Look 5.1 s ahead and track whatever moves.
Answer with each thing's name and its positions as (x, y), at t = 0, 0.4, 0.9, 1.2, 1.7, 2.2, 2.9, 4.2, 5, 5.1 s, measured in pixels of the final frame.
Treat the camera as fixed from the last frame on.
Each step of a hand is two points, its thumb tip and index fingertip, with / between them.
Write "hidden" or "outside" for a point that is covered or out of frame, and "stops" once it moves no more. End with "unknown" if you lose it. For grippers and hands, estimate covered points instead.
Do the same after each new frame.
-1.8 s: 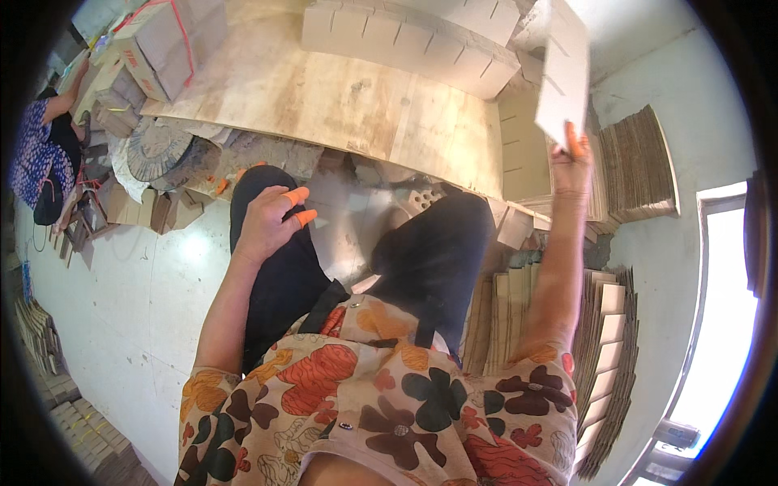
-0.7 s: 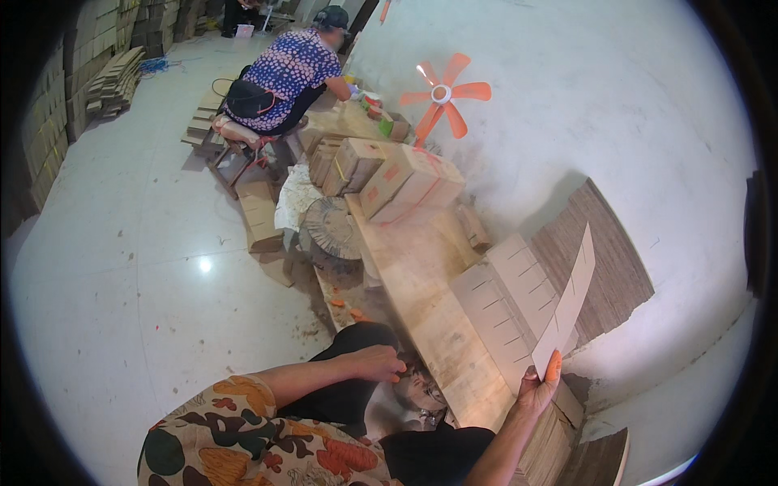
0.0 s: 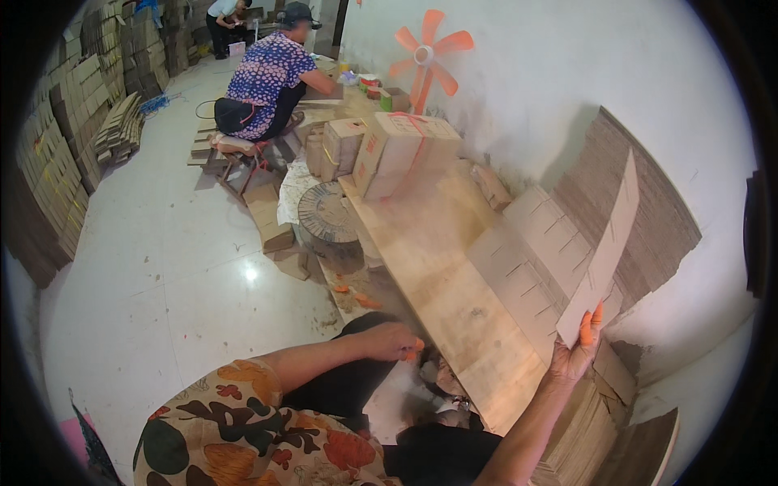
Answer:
short slotted cardboard strip: (604, 253) (563, 318) (575, 297) (505, 259) (455, 272) (471, 309) (489, 309) (604, 343) (590, 328) (588, 329)
long slotted cardboard strip: (517, 295) (517, 295) (517, 295) (517, 295) (517, 295) (517, 295) (517, 295) (532, 298) (536, 319) (537, 319)
left hand: (410, 355)/(413, 349) (441, 350)/(432, 340) (427, 352)/(431, 349) (415, 349)/(420, 348) (424, 327)/(429, 323) (420, 343)/(436, 335) (453, 321)/(452, 321) (561, 333)/(563, 335) (559, 355)/(561, 355) (560, 357)/(562, 357)
right hand: (589, 316)/(599, 296) (559, 364)/(567, 345) (563, 348)/(572, 331) (514, 313)/(523, 289) (477, 321)/(486, 291) (492, 351)/(503, 322) (504, 347)/(520, 323) (584, 373)/(607, 367) (571, 371)/(593, 359) (567, 372)/(590, 360)

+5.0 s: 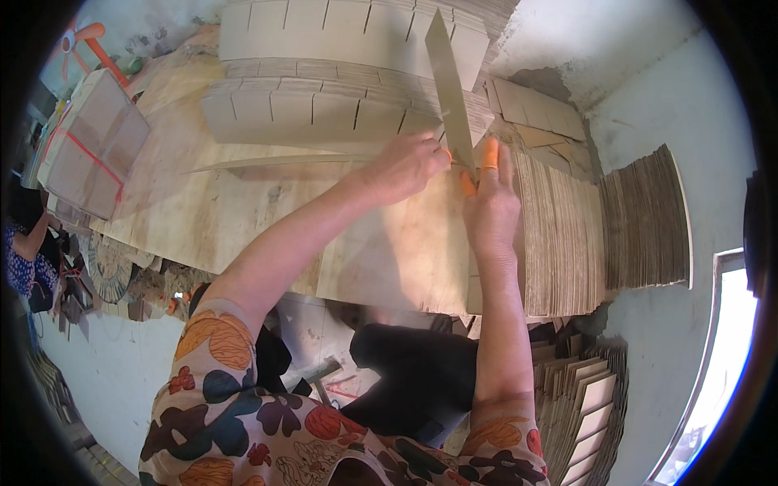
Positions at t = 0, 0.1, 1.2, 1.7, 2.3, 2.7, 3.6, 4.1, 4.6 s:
short slotted cardboard strip: (451, 95) (451, 97) (476, 123) (484, 130) (470, 150) (463, 148) (476, 164) (479, 158) (467, 168)
long slotted cardboard strip: (328, 163) (329, 164) (357, 216) (359, 238) (352, 238) (352, 241) (360, 243) (362, 245) (356, 255)
long slotted cardboard strip: (334, 119) (334, 119) (327, 126) (320, 142) (327, 154) (327, 155) (367, 196) (368, 202) (360, 205)
left hand: (432, 164)/(433, 164) (434, 167)/(436, 166) (411, 122)/(414, 118) (412, 127)/(417, 124) (424, 153)/(428, 151) (414, 145)/(420, 145) (420, 113)/(416, 106) (413, 114)/(418, 109) (422, 112)/(424, 113)
right hand: (471, 175)/(494, 142) (466, 179)/(490, 144) (474, 202)/(506, 158) (487, 225)/(512, 181) (468, 231)/(498, 190) (468, 237)/(491, 191) (478, 245)/(503, 204) (476, 246)/(502, 207) (470, 253)/(489, 209)

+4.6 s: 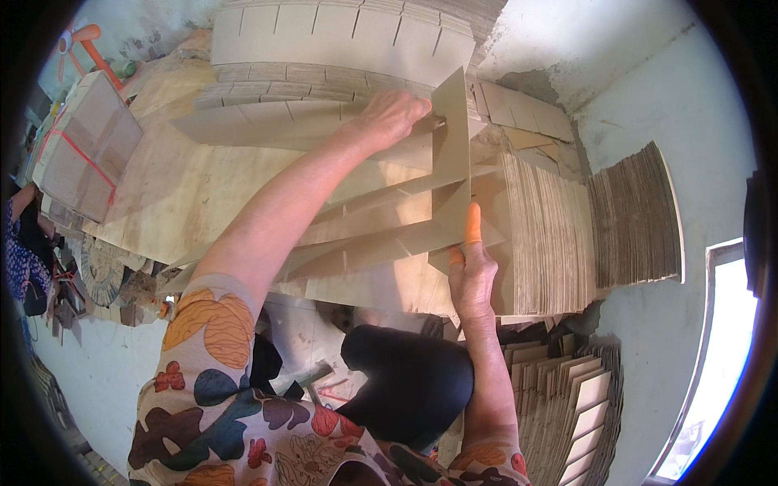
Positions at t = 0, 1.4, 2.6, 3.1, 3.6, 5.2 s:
short slotted cardboard strip: (451, 168) (406, 206) (417, 230) stops
long slotted cardboard strip: (343, 255) (298, 289) (283, 300) (283, 300) (257, 290) (260, 304)
long slotted cardboard strip: (346, 207) (308, 222) (279, 212) stops
long slotted cardboard strip: (316, 125) (266, 185) (280, 168) stops
short slotted cardboard strip: hidden (480, 220) (548, 210) (567, 204) (397, 216) (374, 246)
left hand: (407, 115)/(409, 116) (357, 169)/(355, 149) (464, 283)/(457, 262) (458, 264)/(460, 236) (334, 274)/(335, 257) (377, 294)/(374, 231)
right hand: (457, 252)/(475, 208) (453, 267)/(438, 227) (552, 258)/(553, 258) (571, 271)/(600, 249) (460, 259)/(473, 228) (502, 256)/(523, 242)

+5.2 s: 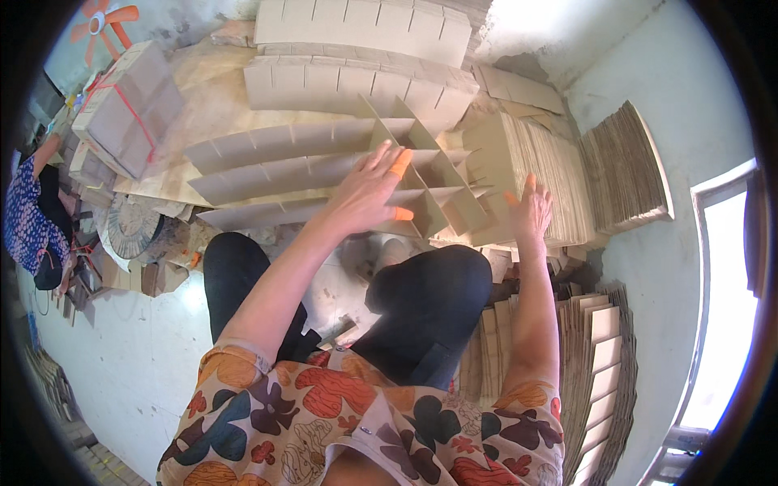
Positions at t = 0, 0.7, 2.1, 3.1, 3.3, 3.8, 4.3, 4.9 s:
short slotted cardboard strip: (489, 170) (529, 104) (359, 146) (366, 178) stops
short slotted cardboard strip: hidden hidden (488, 173) (488, 173) (496, 169) (296, 136) (280, 150) (307, 171)
left hand: (407, 209)/(404, 155) (326, 202)/(321, 174) (330, 196)/(333, 187) (312, 202)/(305, 178) (313, 196)/(305, 175) (309, 204)/(309, 188) (307, 204)/(311, 195) (312, 196)/(313, 190)
right hand: (506, 189)/(522, 176) (532, 165)/(549, 147) (396, 184)/(390, 152) (519, 196)/(533, 184) (523, 186)/(536, 187) (462, 154)/(478, 117) (381, 171)/(370, 125) (349, 202)/(338, 171)

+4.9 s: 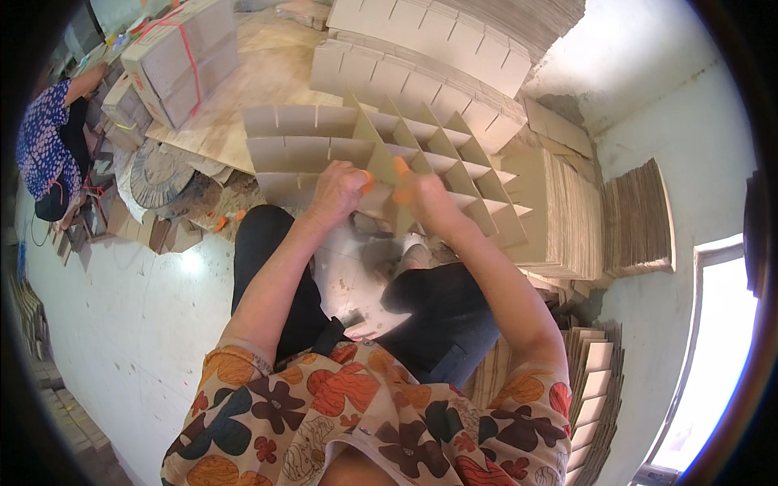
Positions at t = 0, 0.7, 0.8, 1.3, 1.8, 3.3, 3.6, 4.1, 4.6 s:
long slotted cardboard strip: (365, 197) (386, 198) (384, 199) (357, 196) (344, 197) (369, 197) (369, 195) (366, 204) (350, 201)
short slotted cardboard strip: (526, 204) (527, 197) (536, 193) (399, 109) (338, 139) (334, 157) stops
short slotted cardboard strip: hidden hidden hidden (526, 197) (526, 197) (571, 181) (434, 102) (281, 128) (274, 148)
left hand: (363, 186)/(367, 180) (324, 189)/(327, 158) (318, 186)/(321, 156) (315, 185)/(317, 176) (318, 184)/(320, 176) (273, 185)/(264, 156) (281, 178)/(278, 161) stops
right hand: (398, 198)/(394, 167) (538, 225)/(551, 217) (547, 219)/(560, 216) (449, 153)/(452, 111) (371, 160)/(368, 134) (560, 204)/(570, 208) (478, 144)/(495, 116) (329, 151)/(333, 118) (312, 168)/(311, 157)

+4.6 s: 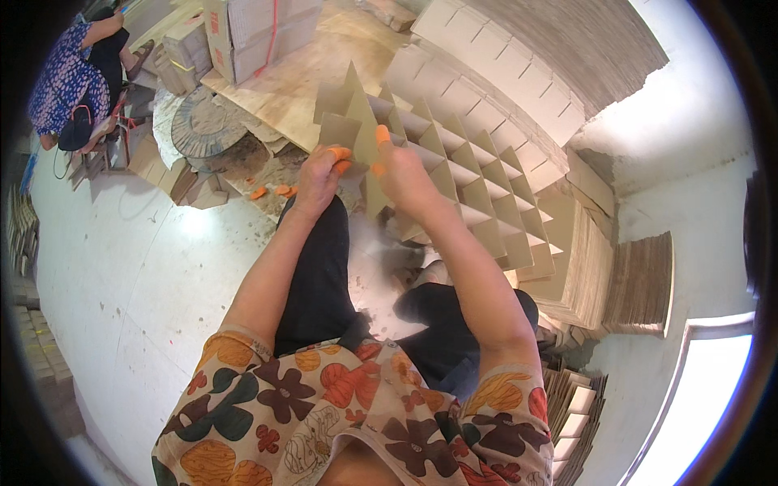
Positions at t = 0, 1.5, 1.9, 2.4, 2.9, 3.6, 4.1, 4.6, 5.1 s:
long slotted cardboard strip: (407, 207) (400, 183) (405, 190) (414, 191) (549, 266) (557, 459) (558, 461) hidden hidden
left hand: (345, 164)/(348, 153) (377, 169)/(393, 144) (359, 166)/(355, 156) (335, 151)/(343, 133) (396, 177)/(420, 163) (422, 230)/(447, 217) (401, 224)/(414, 210) (375, 220)/(376, 211) (381, 212)/(382, 204)
right hand: (383, 166)/(384, 155) (436, 208)/(441, 202) (443, 196)/(454, 161) (429, 187)/(433, 173) (499, 259)/(519, 230) (539, 481)/(551, 472) (557, 472)/(563, 466) (555, 278)/(573, 282) (550, 269)/(564, 274)

